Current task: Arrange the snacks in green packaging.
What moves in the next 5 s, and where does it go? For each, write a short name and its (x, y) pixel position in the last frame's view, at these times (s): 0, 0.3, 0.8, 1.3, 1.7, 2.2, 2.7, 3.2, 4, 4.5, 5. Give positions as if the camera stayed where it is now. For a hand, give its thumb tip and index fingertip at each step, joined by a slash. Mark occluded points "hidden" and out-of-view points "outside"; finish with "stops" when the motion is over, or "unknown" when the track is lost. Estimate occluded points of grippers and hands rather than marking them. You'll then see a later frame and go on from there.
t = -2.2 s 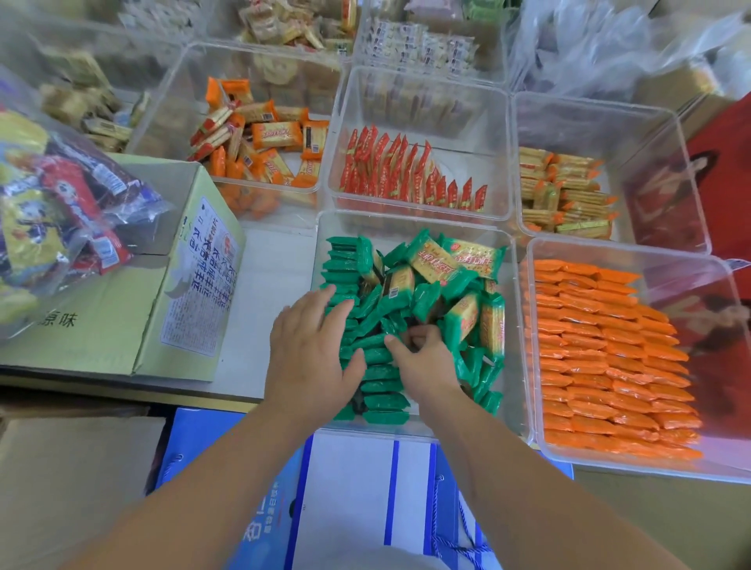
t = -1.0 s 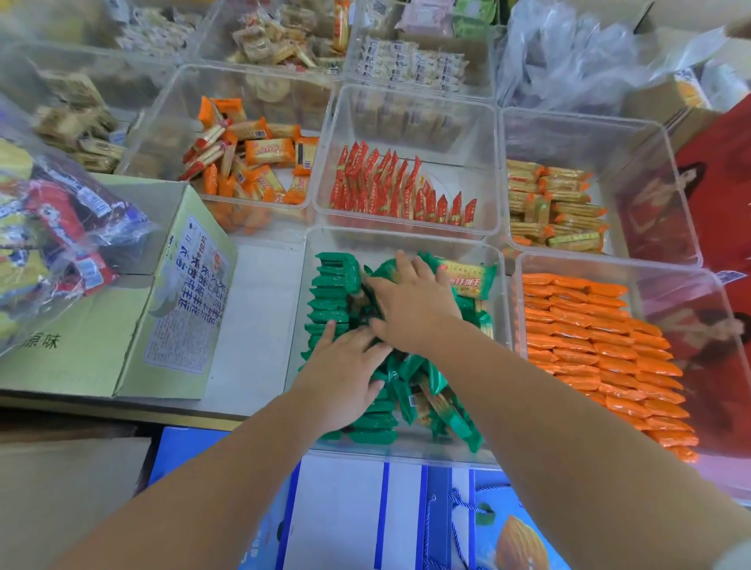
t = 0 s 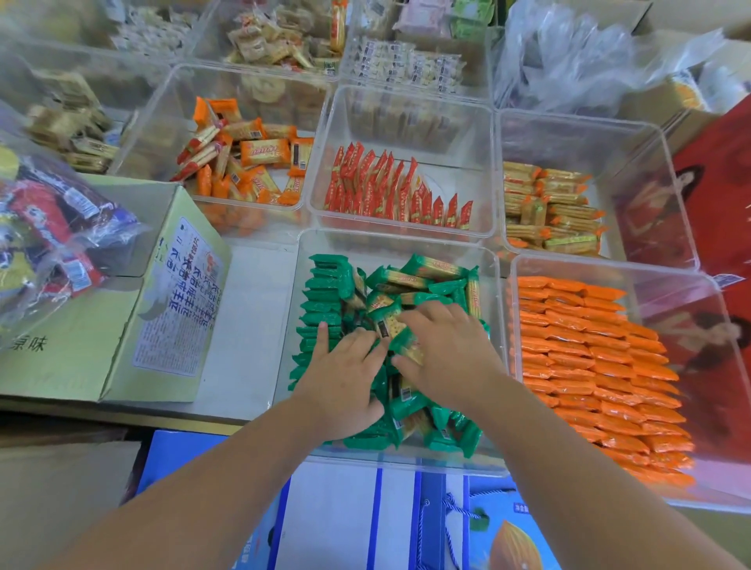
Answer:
green cracker packet: hidden hidden (383, 315) (410, 375) (410, 406) stops
green cracker packet: hidden hidden hidden hidden (435, 365) (435, 365) (435, 365) (449, 390) (456, 392) stops
green cracker packet: (392, 326) (373, 315) hidden hidden hidden hidden hidden hidden hidden hidden hidden
left hand: (379, 396)/(386, 336) (376, 394)/(385, 340) (376, 395)/(383, 345) (376, 393)/(381, 338) (331, 385)/(328, 330) (331, 385)/(324, 332) (331, 381)/(320, 333) (332, 380)/(320, 331) (334, 382)/(326, 326) stops
right hand: (395, 350)/(399, 312) (373, 334)/(365, 327) (406, 359)/(404, 337) (389, 333)/(371, 296) (395, 321)/(414, 319) (345, 308)/(374, 319) (360, 318)/(369, 317) (362, 332)/(407, 332) (365, 304)/(349, 281) (374, 292)/(346, 279) (373, 311)/(362, 288)

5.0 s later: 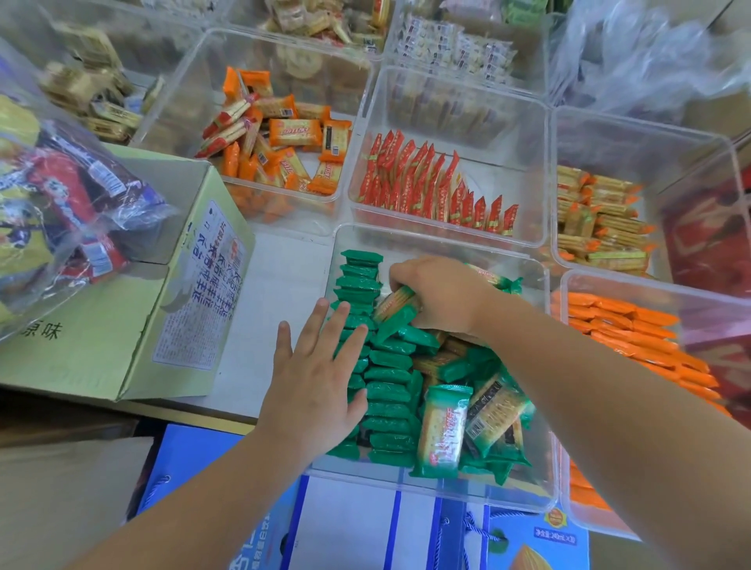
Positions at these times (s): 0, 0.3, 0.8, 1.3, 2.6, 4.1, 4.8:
green cracker packet: (397, 310) (441, 272) (449, 279) (489, 288) (516, 289) (508, 292) (508, 291)
green cracker packet: hidden hidden hidden hidden hidden (438, 331) (424, 278)
left hand: (362, 392)/(356, 329) (360, 397)/(356, 331) (425, 363)/(412, 320) (420, 294)/(405, 274) (431, 320)/(421, 310) (416, 322)/(403, 317) (418, 285)/(402, 288)
right hand: (408, 317)/(398, 292) (427, 293)/(439, 267) (456, 296)/(464, 268) (482, 303)/(498, 269) (495, 297)/(511, 267) (489, 300)/(504, 273) (490, 300)/(504, 273)

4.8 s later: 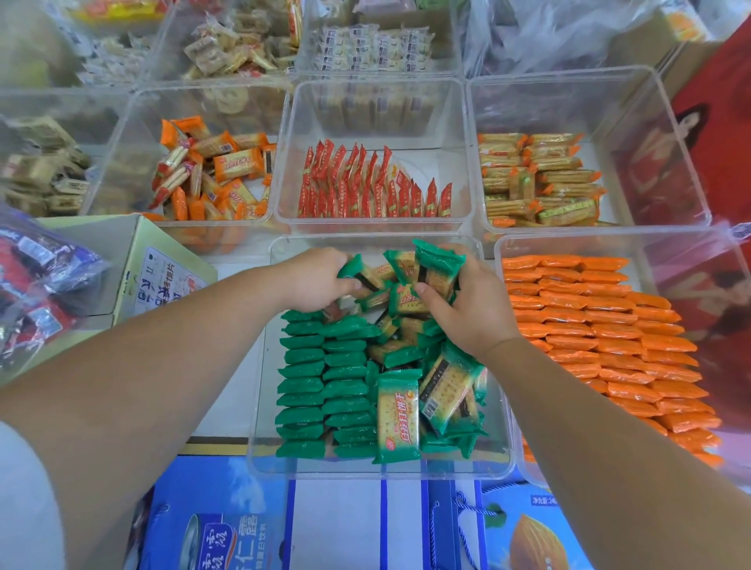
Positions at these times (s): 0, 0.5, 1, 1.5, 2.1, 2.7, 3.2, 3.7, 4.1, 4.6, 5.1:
green cracker packet: (438, 269) (435, 271) (434, 271) (435, 270) (436, 269) (436, 269) (436, 270) (433, 275) (410, 265) (341, 287) (358, 235)
green cracker packet: (363, 274) (366, 304) (358, 333) hidden hidden hidden hidden hidden hidden hidden hidden
left hand: (359, 282)/(342, 288) (361, 336)/(337, 312) (363, 314)/(344, 303) (388, 319)/(376, 293) (368, 319)/(361, 316) (373, 308)/(376, 308) (382, 296)/(369, 300) (366, 323)/(358, 299) (343, 343)/(342, 295) (333, 349)/(322, 301) (354, 356)/(342, 290)
right hand: (420, 282)/(433, 253) (419, 284)/(433, 252) (418, 285)/(432, 253) (419, 282)/(432, 252) (420, 282)/(434, 251) (418, 283)/(431, 253) (418, 284)/(431, 254) (418, 292)/(437, 260) (399, 277)/(406, 248) (366, 293)/(349, 273) (368, 243)/(361, 224)

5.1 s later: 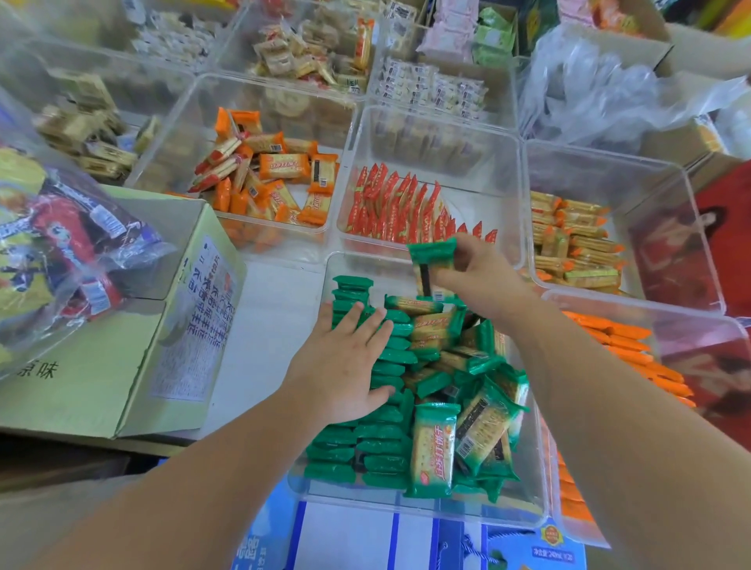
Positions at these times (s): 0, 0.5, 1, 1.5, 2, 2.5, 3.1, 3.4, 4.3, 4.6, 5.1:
green cracker packet: (433, 450) (433, 450) (433, 450) (433, 450) (433, 450) (433, 450) (433, 450) (433, 450) (433, 450) (429, 445) (456, 464)
green cracker packet: (433, 268) (388, 300) stops
green cracker packet: (413, 306) (412, 305) (411, 305) (409, 307) (410, 305) (381, 291) (393, 288) (384, 288) stops
left hand: (397, 384)/(389, 314) (394, 382)/(387, 303) (403, 387)/(388, 303) (401, 382)/(387, 302) (401, 384)/(390, 305) (400, 391)/(405, 327) (329, 370)/(305, 323) (321, 370)/(318, 328) (311, 371)/(308, 331) (310, 370)/(307, 331) (345, 386)/(337, 330)
right hand: (432, 275)/(427, 255) (391, 311)/(382, 296) (436, 315)/(433, 311) (421, 319)/(423, 304) (432, 315)/(428, 303) (390, 289)/(388, 279) (406, 286)/(407, 297) (394, 288)/(402, 296) (396, 326)/(413, 321) (414, 422)/(432, 384) (456, 475)/(467, 456)

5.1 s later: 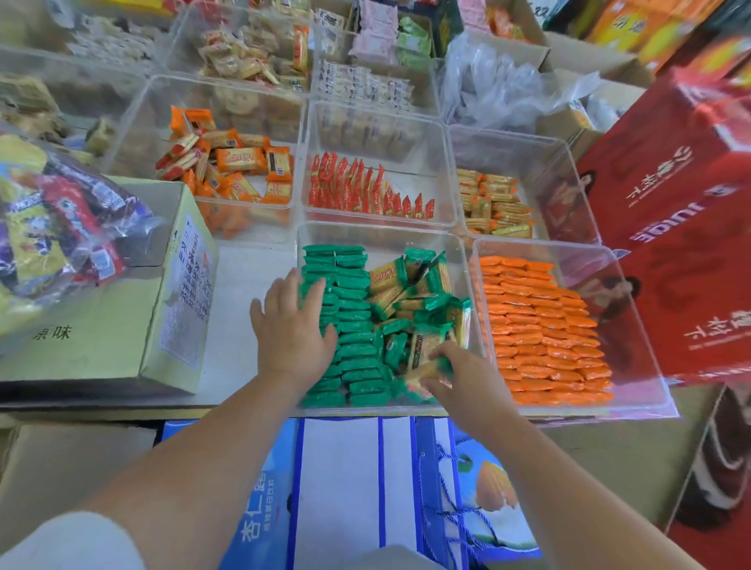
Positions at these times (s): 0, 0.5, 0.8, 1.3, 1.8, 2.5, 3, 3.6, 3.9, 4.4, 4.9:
green cracker packet: (425, 375) (477, 377) (487, 377) (487, 369) (510, 356) (521, 356) (523, 348) (520, 349) (525, 349) (527, 348) (506, 357)
green cracker packet: (424, 348) (424, 348) (424, 348) (430, 346) (441, 337) (436, 326) (430, 319) (427, 318) (428, 313) (407, 313) (309, 265)
green cracker packet: hidden hidden hidden hidden hidden (456, 322) (454, 318) (453, 313) (456, 309) (448, 304) (370, 290)
green cracker packet: hidden hidden hidden hidden hidden hidden hidden hidden hidden (462, 323) (386, 328)
left hand: (328, 328)/(316, 283) (403, 388)/(392, 367) (406, 385)/(391, 362) (430, 364)/(409, 327) (467, 397)/(425, 310) (472, 366)/(423, 300) (457, 351)/(428, 295) (455, 358)/(423, 290) (460, 342)/(428, 287) (440, 341)/(412, 289) (351, 291)/(309, 246)
right hand: (426, 378)/(432, 362) (473, 378)/(481, 367) (478, 375)/(484, 364) (490, 363)/(490, 360) (512, 351)/(510, 347) (515, 355)/(518, 348) (520, 346)/(524, 342) (516, 347)/(519, 341) (520, 350)/(523, 343) (526, 349)/(523, 342) (506, 351)/(504, 345)

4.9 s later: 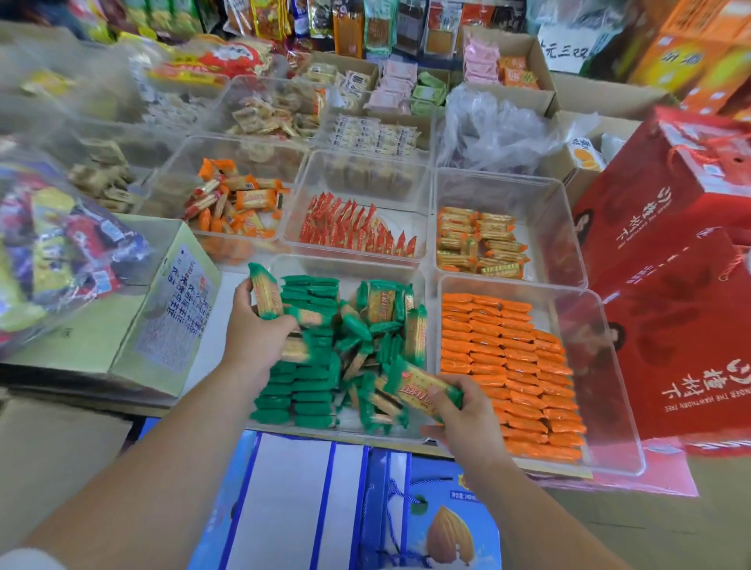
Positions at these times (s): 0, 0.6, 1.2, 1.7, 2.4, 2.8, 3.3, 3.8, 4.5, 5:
green cracker packet: (422, 390) (358, 412) (343, 415) hidden hidden hidden hidden hidden hidden hidden
green cracker packet: (265, 291) (263, 330) (262, 370) (262, 370) (262, 370) (262, 370) (262, 370) (262, 370) (262, 370) hidden
green cracker packet: (305, 316) (301, 343) stops
green cracker packet: (298, 350) (327, 364) (327, 364) (327, 364) (327, 364) (327, 364) (324, 382) (342, 375) (323, 359) (299, 356)
green cracker packet: hidden hidden (377, 386) (370, 388) (363, 397) (376, 410) (368, 404) (369, 407) (358, 400) (346, 393)
left hand: (292, 316)/(259, 275) (281, 375)/(279, 322) (320, 412)/(321, 418) (356, 456)/(348, 407) (349, 467)/(339, 430) (351, 463)/(341, 426) (346, 399)/(341, 372) (342, 385)/(349, 371) (317, 361)/(325, 351) (277, 367)/(281, 344)
right hand: (431, 386)/(430, 379) (366, 406)/(359, 395) (344, 415)/(345, 422) (377, 388)/(376, 381) (367, 425)/(369, 378) (358, 412)/(375, 389) (358, 395)/(360, 385) (365, 411)/(366, 406) (363, 392)/(360, 390) (340, 402)/(350, 396)

